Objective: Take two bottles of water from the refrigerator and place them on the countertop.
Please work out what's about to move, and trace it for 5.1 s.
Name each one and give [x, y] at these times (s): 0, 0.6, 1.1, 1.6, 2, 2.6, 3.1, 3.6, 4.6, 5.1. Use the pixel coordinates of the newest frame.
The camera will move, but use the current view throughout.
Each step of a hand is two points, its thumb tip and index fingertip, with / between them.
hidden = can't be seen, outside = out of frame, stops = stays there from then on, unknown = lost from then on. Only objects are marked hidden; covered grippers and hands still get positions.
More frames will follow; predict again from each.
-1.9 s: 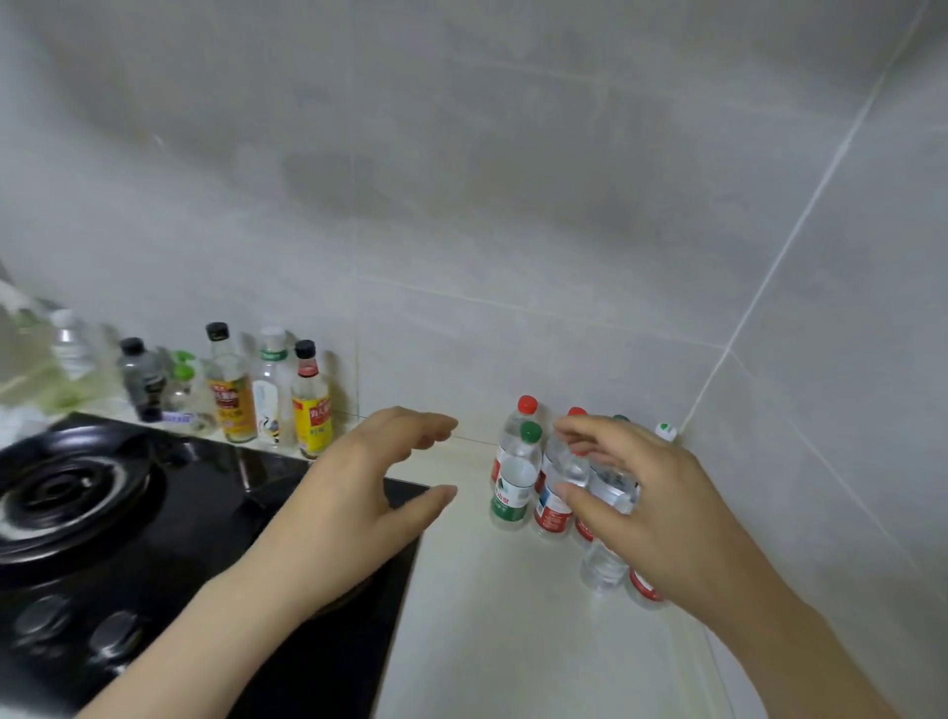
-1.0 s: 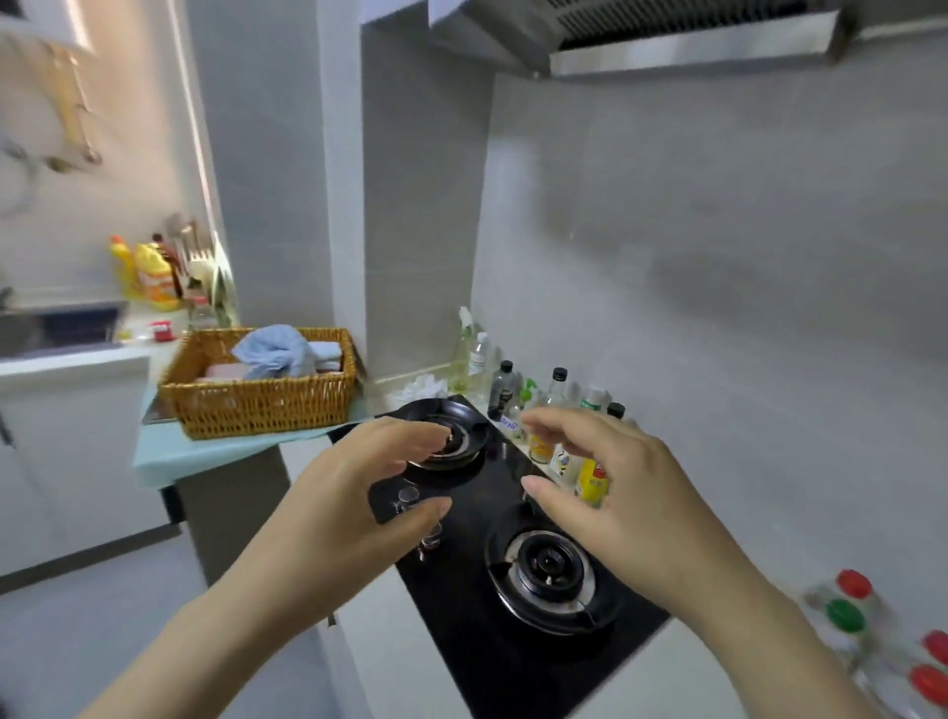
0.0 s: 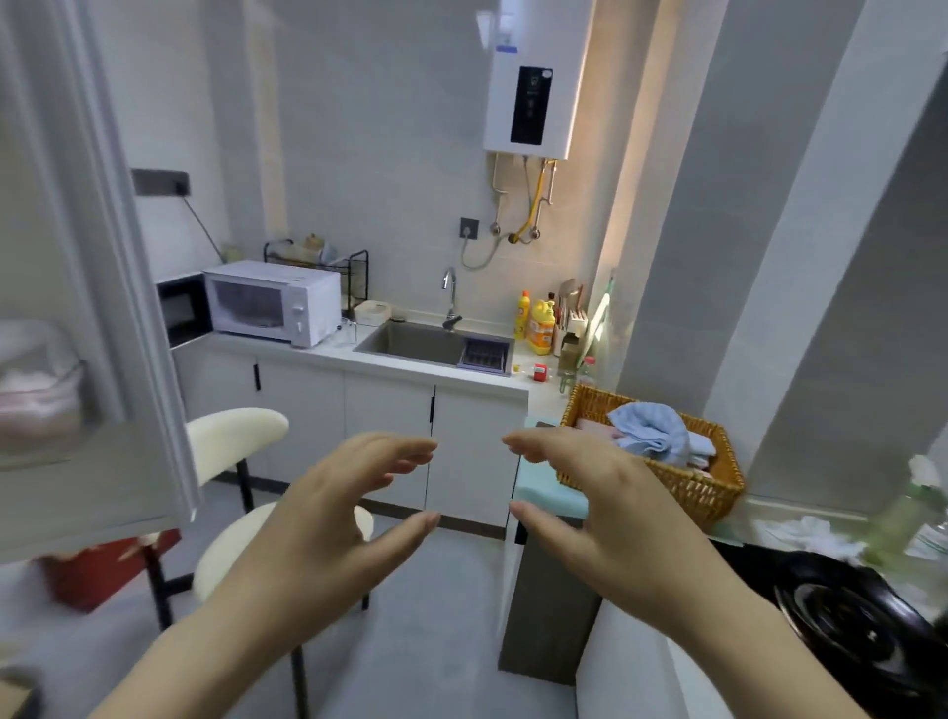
left hand: [439, 516]/[444, 448] [228, 524]/[211, 464] outside unknown
right hand: [506, 503]/[493, 426] [294, 469]/[262, 418] outside unknown

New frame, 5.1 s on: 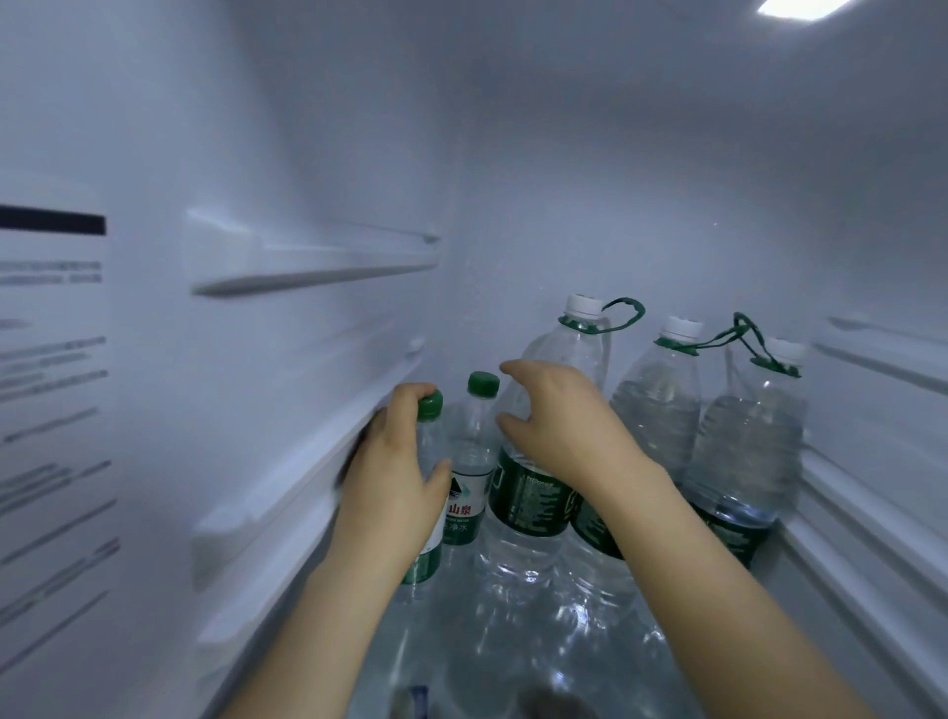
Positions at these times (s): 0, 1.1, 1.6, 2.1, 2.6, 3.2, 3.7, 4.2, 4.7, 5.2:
small green-capped water bottle: [421, 492] [418, 505] [416, 506] [411, 530] [404, 580] [405, 592] outside hidden hidden hidden
small green-capped water bottle: [470, 464] [470, 487] [470, 488] [478, 513] [504, 584] [515, 596] outside hidden hidden hidden
left hand: [446, 459]/[436, 391] [440, 478]/[424, 409] [444, 484]/[410, 391] [444, 514]/[419, 434] [457, 538]/[432, 461] [453, 576]/[436, 505] outside/[488, 689] unknown
right hand: [499, 406]/[500, 361] [479, 433]/[484, 406] [475, 483]/[485, 419] [476, 515]/[496, 450] [501, 552]/[523, 481] [490, 600]/[542, 498] outside/[731, 686] unknown

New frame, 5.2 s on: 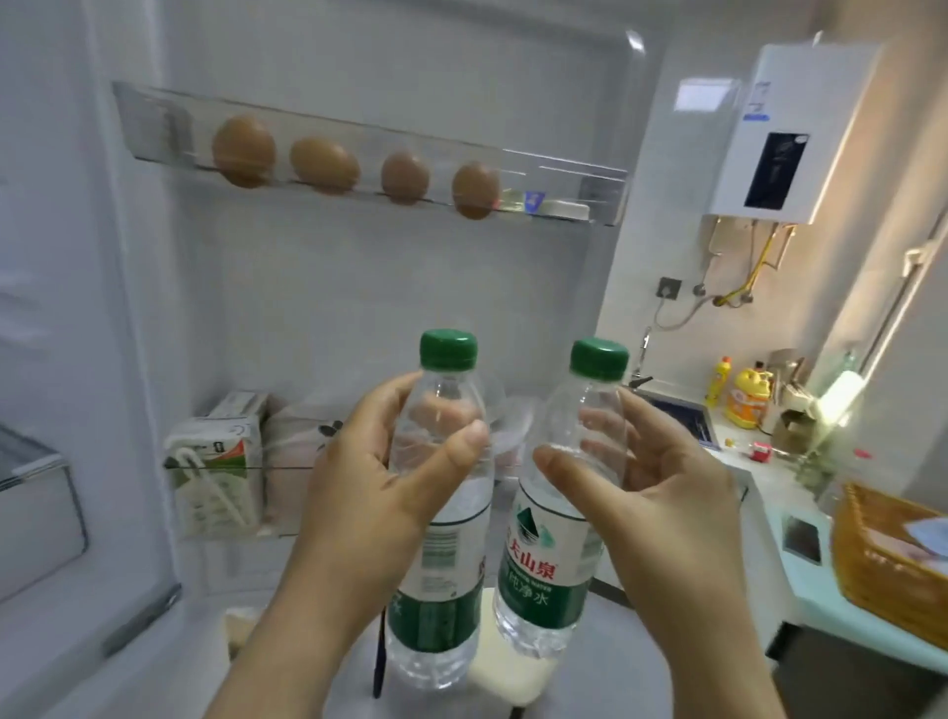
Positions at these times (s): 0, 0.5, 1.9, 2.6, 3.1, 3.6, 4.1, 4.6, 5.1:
small green-capped water bottle: [440, 508] [667, 519] hidden hidden hidden hidden hidden hidden hidden
small green-capped water bottle: [563, 498] [818, 596] hidden hidden hidden hidden hidden hidden hidden
left hand: [495, 436]/[467, 388] [742, 497]/[722, 462] unknown
right hand: [533, 468]/[582, 389] [777, 543]/[881, 485] unknown

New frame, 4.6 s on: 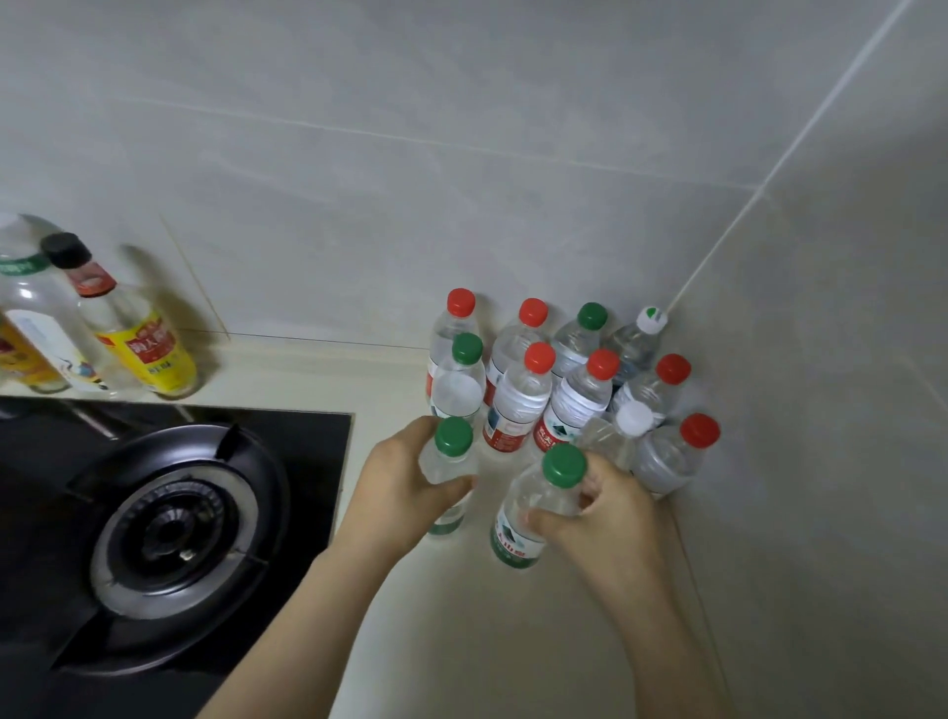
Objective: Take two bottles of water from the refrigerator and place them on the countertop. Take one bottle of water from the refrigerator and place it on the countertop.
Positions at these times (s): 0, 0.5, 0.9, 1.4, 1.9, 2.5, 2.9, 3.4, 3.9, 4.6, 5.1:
small green-capped water bottle: [447, 474] [454, 454] [456, 450] [459, 444] [461, 446] [454, 485] [454, 485] [454, 485] hidden hidden hidden
small green-capped water bottle: [535, 506] [526, 472] [519, 456] [524, 453] [525, 454] [517, 510] [517, 510] [517, 510] hidden hidden hidden
left hand: [475, 480]/[460, 436] [479, 464]/[461, 417] [482, 460]/[463, 415] [484, 451]/[463, 405] [487, 456]/[465, 402] [413, 471]/[398, 404] [278, 536]/[252, 441] outside unknown
right hand: [517, 518]/[539, 474] [514, 485]/[532, 446] [509, 462]/[526, 422] [510, 458]/[537, 418] [513, 460]/[543, 407] [508, 476]/[525, 415] [408, 519]/[401, 454] outside unknown

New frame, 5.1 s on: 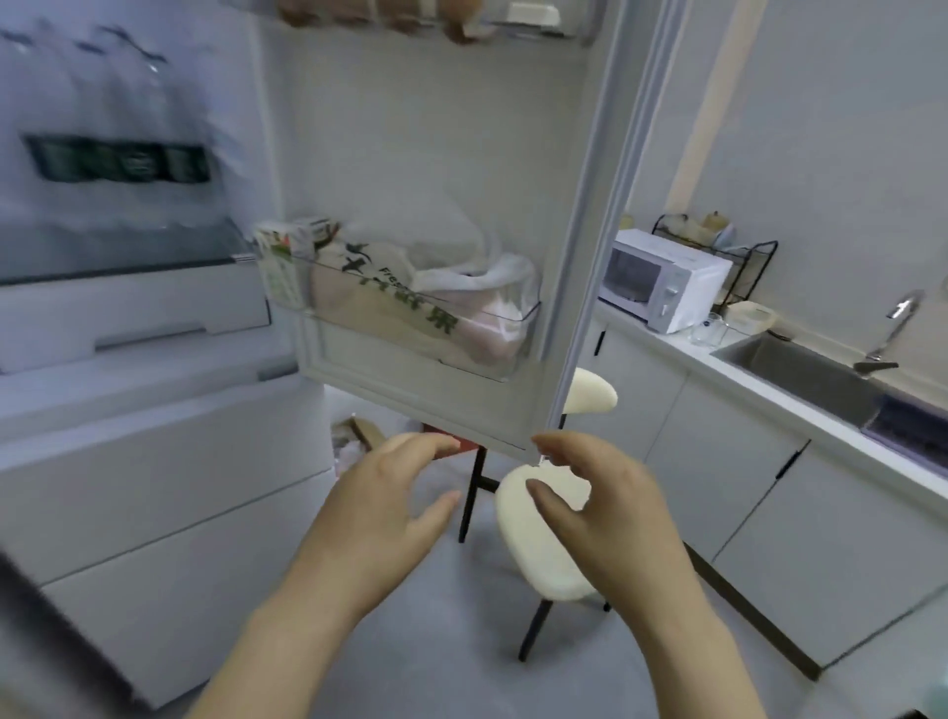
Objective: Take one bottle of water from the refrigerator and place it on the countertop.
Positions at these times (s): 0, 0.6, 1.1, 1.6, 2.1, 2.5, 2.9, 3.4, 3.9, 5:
large water bottle with white cap and green handle: [52, 141] [52, 141] [52, 141] [52, 141] [52, 141] [52, 141] [52, 141] [58, 145] [48, 142] [32, 152]
left hand: [461, 490]/[471, 444] [166, 358]/[173, 318] [90, 310]/[92, 278] [86, 261]/[82, 234] [40, 203]/[36, 179] [36, 152]/[26, 125] [32, 99]/outside [47, 68]/outside [30, 71]/outside outside
right hand: [536, 488]/[528, 444] [242, 355]/[243, 320] [155, 302]/[155, 275] [137, 250]/[133, 225] [100, 205]/[96, 183] [91, 164]/[90, 141] [93, 139]/[88, 113] [96, 129]/[91, 105] [73, 161]/[79, 141] [26, 187]/[29, 145]

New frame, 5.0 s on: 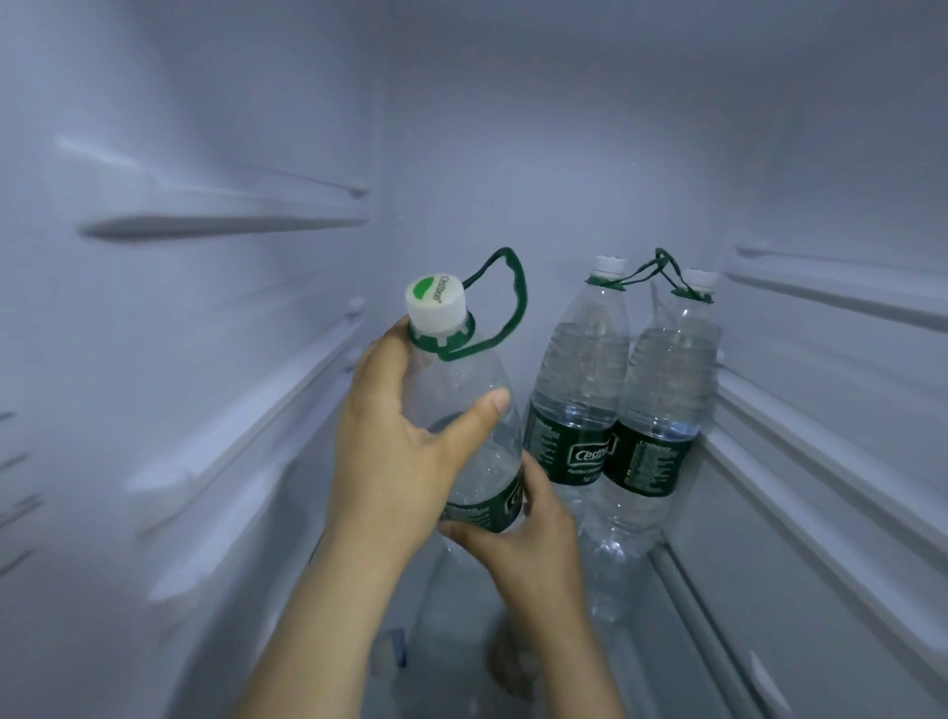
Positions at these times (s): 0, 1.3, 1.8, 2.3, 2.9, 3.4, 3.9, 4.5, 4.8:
large water bottle with white cap and green handle: [465, 430] [634, 707] hidden hidden hidden hidden hidden hidden hidden
right hand: [442, 531]/[479, 458] outside unknown

